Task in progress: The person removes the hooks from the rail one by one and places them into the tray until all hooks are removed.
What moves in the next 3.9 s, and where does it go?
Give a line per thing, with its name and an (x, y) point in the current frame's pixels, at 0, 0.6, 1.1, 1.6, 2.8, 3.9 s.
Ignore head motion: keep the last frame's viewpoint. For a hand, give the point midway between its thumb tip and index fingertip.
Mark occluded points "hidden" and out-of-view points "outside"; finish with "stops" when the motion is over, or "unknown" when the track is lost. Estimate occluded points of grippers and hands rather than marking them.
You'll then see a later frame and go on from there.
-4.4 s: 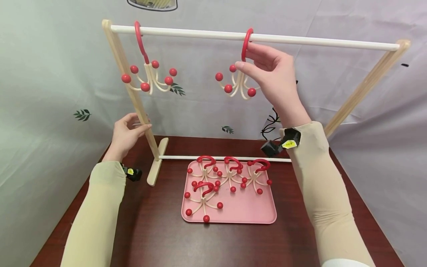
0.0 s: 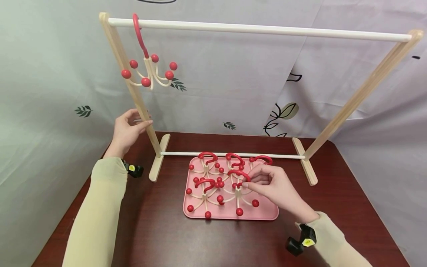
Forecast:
red and cream multi-prong hook: (238, 193) (232, 201) (231, 199) stops
right hand: (244, 184) (236, 194) (236, 192) (236, 189) (201, 91) (133, 48)

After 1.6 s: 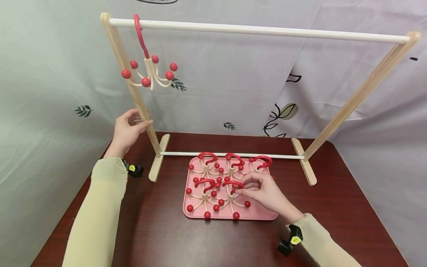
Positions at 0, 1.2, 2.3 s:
right hand: (236, 189) (202, 91) (134, 48)

